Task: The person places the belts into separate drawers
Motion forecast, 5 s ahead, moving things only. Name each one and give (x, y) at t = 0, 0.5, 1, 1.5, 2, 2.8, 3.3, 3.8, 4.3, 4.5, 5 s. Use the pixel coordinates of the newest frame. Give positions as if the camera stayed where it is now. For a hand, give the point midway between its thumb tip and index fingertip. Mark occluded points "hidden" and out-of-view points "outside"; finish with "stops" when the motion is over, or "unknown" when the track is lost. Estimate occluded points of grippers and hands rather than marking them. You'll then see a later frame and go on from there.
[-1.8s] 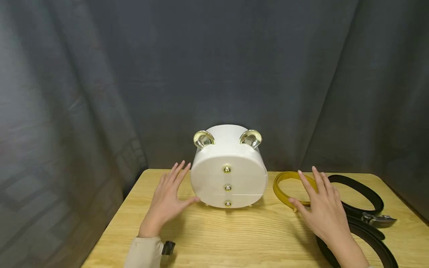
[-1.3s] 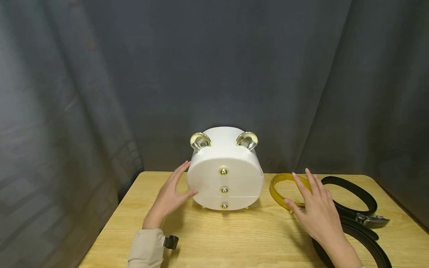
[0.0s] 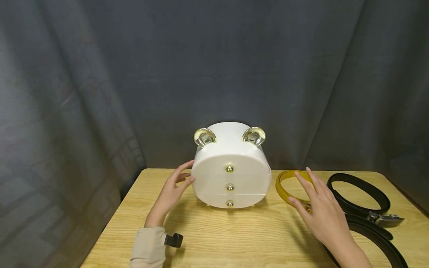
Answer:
right hand: (297, 187) (302, 186) (291, 185) (262, 180) (246, 177) (231, 171) (230, 170) (231, 171) (230, 177) (230, 180) (230, 186)

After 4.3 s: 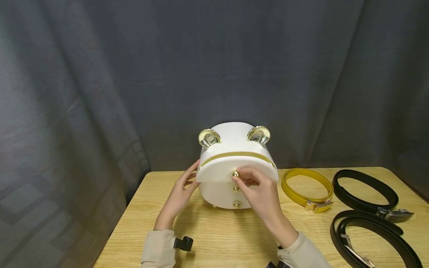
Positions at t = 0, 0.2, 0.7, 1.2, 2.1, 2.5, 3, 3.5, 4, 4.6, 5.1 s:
white top drawer with gold knob: (236, 169) (236, 170) (236, 173) (237, 176) (238, 180) (238, 182) stops
right hand: (236, 177) (237, 180) (237, 186) (237, 191) (239, 199) (240, 204) (243, 210) (242, 210) (255, 220) (291, 231) (312, 233)

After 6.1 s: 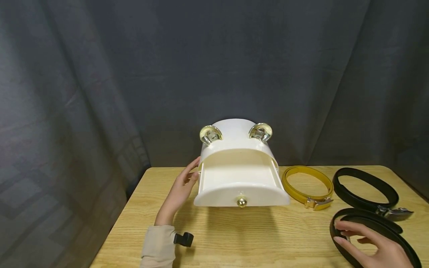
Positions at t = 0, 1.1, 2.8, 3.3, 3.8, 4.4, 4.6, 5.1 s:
coiled black belt with slim metal buckle: (373, 239) (373, 239) hidden (352, 233) (345, 224) (333, 209) (328, 203) (312, 188)
right hand: (342, 232) (350, 241) unknown

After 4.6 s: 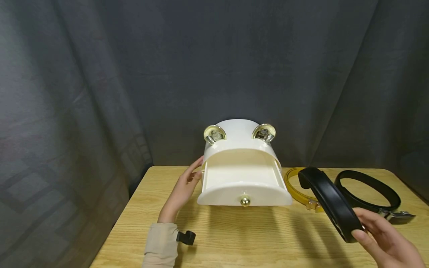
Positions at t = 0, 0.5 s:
coiled black belt with slim metal buckle: (332, 203) (318, 187)
right hand: (354, 220) (347, 208)

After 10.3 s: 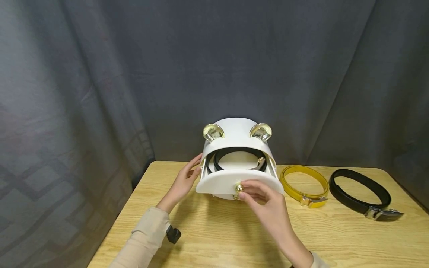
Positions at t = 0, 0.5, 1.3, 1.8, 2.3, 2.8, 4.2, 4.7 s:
white top drawer with gold knob: (239, 176) (238, 173) (237, 169) (237, 167) (237, 164) (237, 163) stops
right hand: (243, 192) (241, 185) (240, 179) (239, 176) (239, 172) (239, 169) (240, 165) (244, 170)

